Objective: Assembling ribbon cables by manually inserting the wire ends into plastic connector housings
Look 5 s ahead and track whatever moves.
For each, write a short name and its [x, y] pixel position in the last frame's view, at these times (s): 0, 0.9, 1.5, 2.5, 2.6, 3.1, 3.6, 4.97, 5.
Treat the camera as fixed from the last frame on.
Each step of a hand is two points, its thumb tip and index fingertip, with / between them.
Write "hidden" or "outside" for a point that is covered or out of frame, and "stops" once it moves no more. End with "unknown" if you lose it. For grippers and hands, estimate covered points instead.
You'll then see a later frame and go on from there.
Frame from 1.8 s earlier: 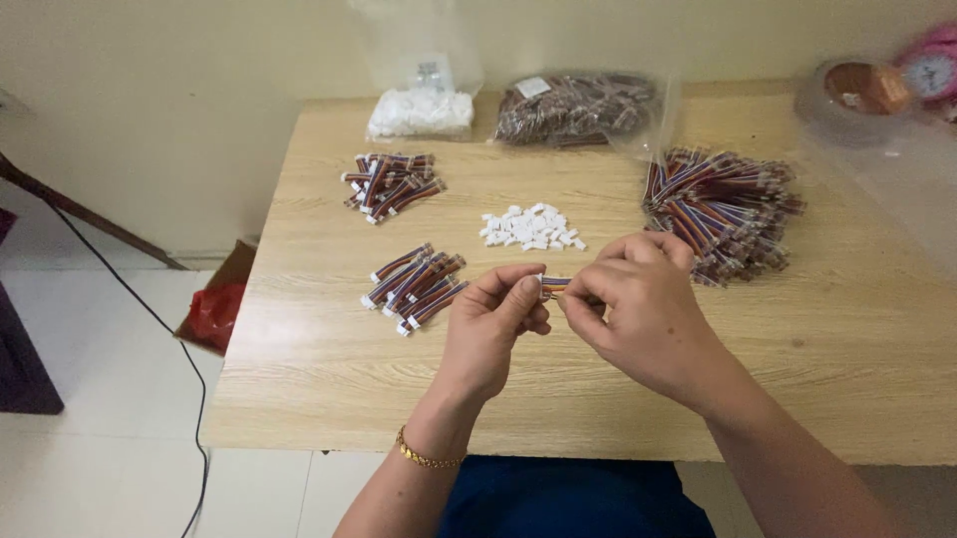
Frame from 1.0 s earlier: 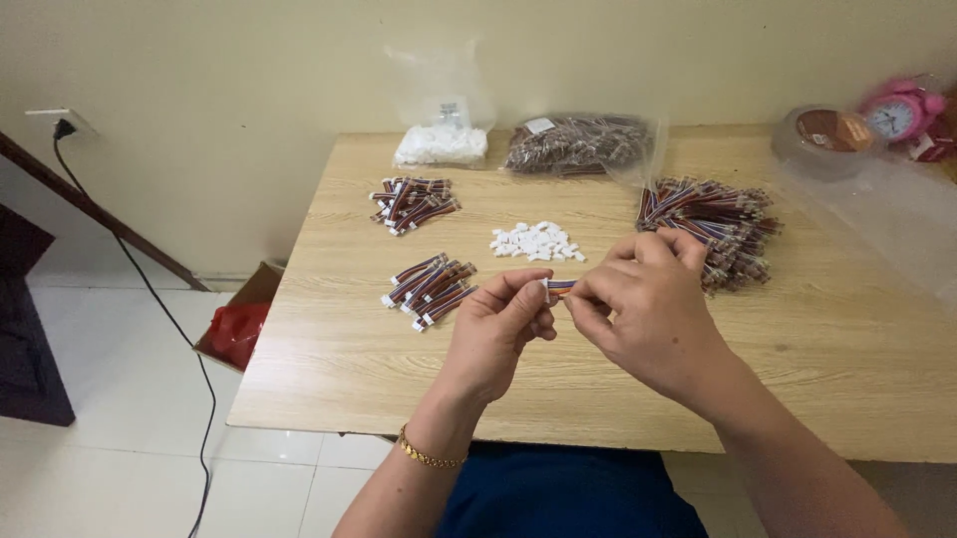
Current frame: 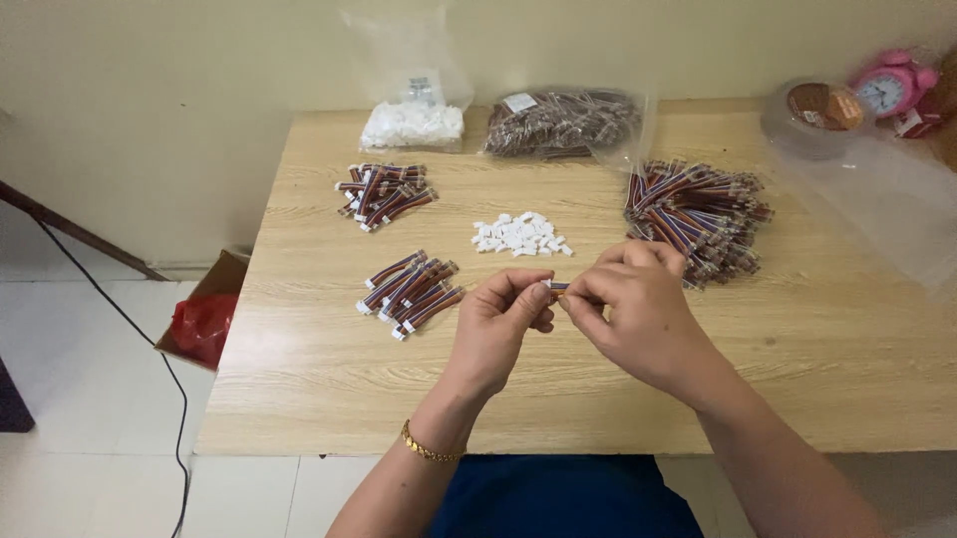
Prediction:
multicolored ribbon cable with white connector: [561, 288] [539, 282] [557, 269] [418, 279] [416, 277] [430, 260] [420, 267] stops
multicolored ribbon cable: hidden hidden hidden hidden hidden [658, 246] [593, 230] [557, 279] [557, 279]
left hand: [543, 286]/[548, 275] [520, 285]/[525, 272] [539, 276]/[543, 266] [397, 292]/[394, 284] [391, 293]/[388, 286] [411, 279]/[413, 271] [589, 239]/[591, 219] [566, 273]/[573, 273] [566, 274]/[573, 274]
right hand: [569, 298]/[573, 307] [545, 289]/[558, 298] [563, 278]/[568, 287] [671, 272]/[677, 260] [672, 275]/[683, 268] [669, 264]/[678, 264] [619, 246]/[621, 264] [570, 245]/[568, 251] [570, 245]/[570, 253]

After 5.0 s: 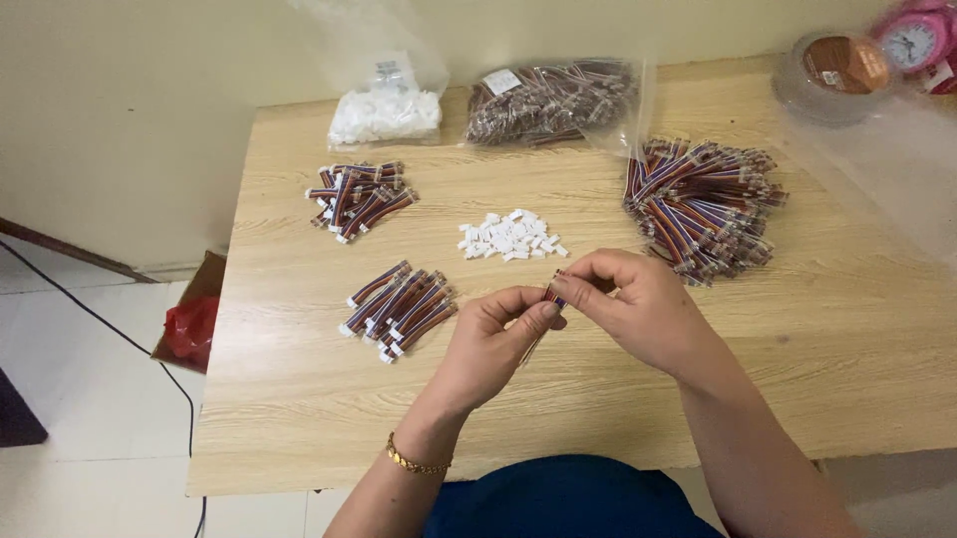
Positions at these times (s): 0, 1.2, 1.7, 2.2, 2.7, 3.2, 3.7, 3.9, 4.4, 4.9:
multicolored ribbon cable: [544, 317] [570, 279] [561, 295] [553, 307] [559, 313] [556, 311] stops
left hand: [554, 308]/[562, 306] [533, 297]/[536, 305] [537, 305]/[539, 310] [544, 312]/[542, 315] [544, 320]/[544, 319] [546, 310]/[548, 314] [533, 297]/[542, 299] [545, 302]/[547, 305] [547, 304]/[555, 314] [537, 291]/[550, 310]
right hand: [557, 282]/[558, 288] [604, 256]/[606, 248] [576, 289]/[583, 285] [547, 304]/[568, 311] [565, 313]/[574, 315] [553, 308]/[566, 316] [557, 303]/[573, 315] [559, 299]/[574, 310] [563, 312]/[574, 324] [565, 305]/[570, 314]

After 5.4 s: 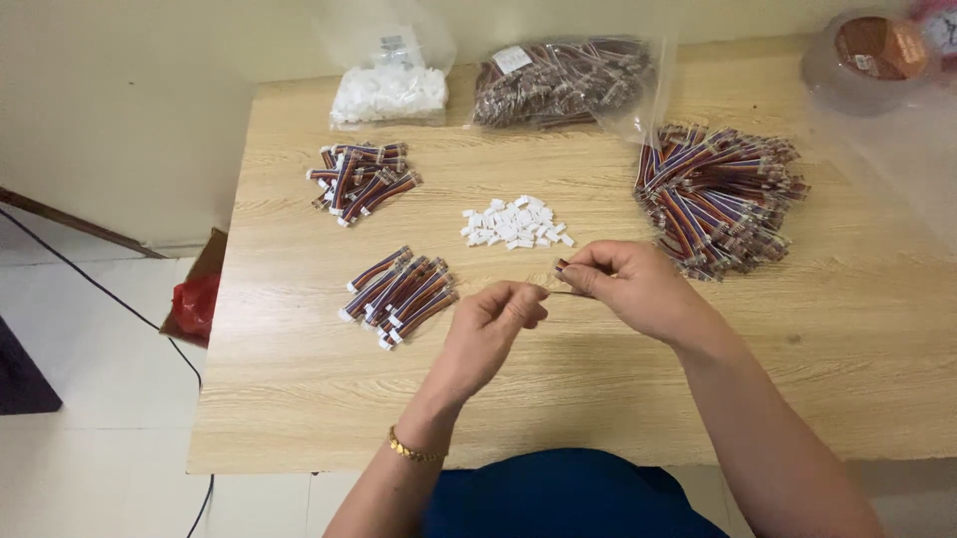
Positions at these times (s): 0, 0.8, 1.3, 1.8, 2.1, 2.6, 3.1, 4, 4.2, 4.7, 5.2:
multicolored ribbon cable: [576, 276] [556, 286] [557, 308] [558, 314] [563, 309] [574, 306] [577, 309] [581, 288] [578, 283] [558, 314] [546, 339]
left hand: [535, 291]/[546, 295] [510, 275]/[514, 258] [562, 314]/[564, 303] [548, 324]/[559, 327] [553, 313]/[562, 320] [539, 320]/[548, 330] [536, 321]/[541, 327] [535, 296]/[537, 308] [526, 293]/[531, 304] [550, 311]/[548, 318] [534, 337]/[531, 341]
right hand: [567, 273]/[563, 280] [583, 278]/[575, 300] [567, 296]/[575, 311] [567, 292]/[572, 307] [570, 287]/[577, 304] [603, 272]/[607, 295] [616, 280]/[618, 298] [626, 258]/[621, 282] [610, 280]/[619, 236] [557, 310]/[561, 311] [545, 336]/[552, 339]

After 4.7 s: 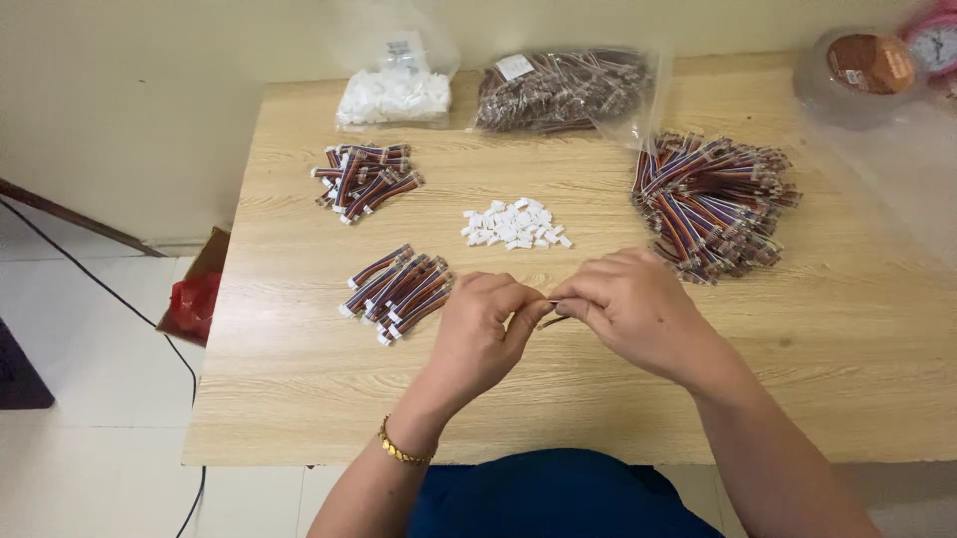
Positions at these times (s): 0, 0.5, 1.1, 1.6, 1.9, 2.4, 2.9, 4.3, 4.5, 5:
multicolored ribbon cable: [555, 306] [543, 335] [600, 261] [607, 238] [603, 238] [569, 274] [550, 301] stops
small white plastic connector housing: hidden hidden hidden hidden hidden [507, 263] [511, 290] [523, 294] stops
left hand: [547, 304]/[545, 310] [531, 333]/[528, 337] [561, 240]/[566, 230] [564, 242]/[561, 241] [569, 240]/[569, 232] [497, 267]/[509, 252] [501, 291]/[506, 270] [517, 296]/[525, 273] stops
right hand: [554, 302]/[558, 305] [542, 332]/[548, 336] [599, 256]/[599, 265] [605, 237]/[605, 246] [603, 237]/[604, 249] [571, 272]/[572, 283] [555, 298]/[557, 311] [553, 297]/[561, 305] [552, 298]/[564, 308] [548, 297]/[552, 304]

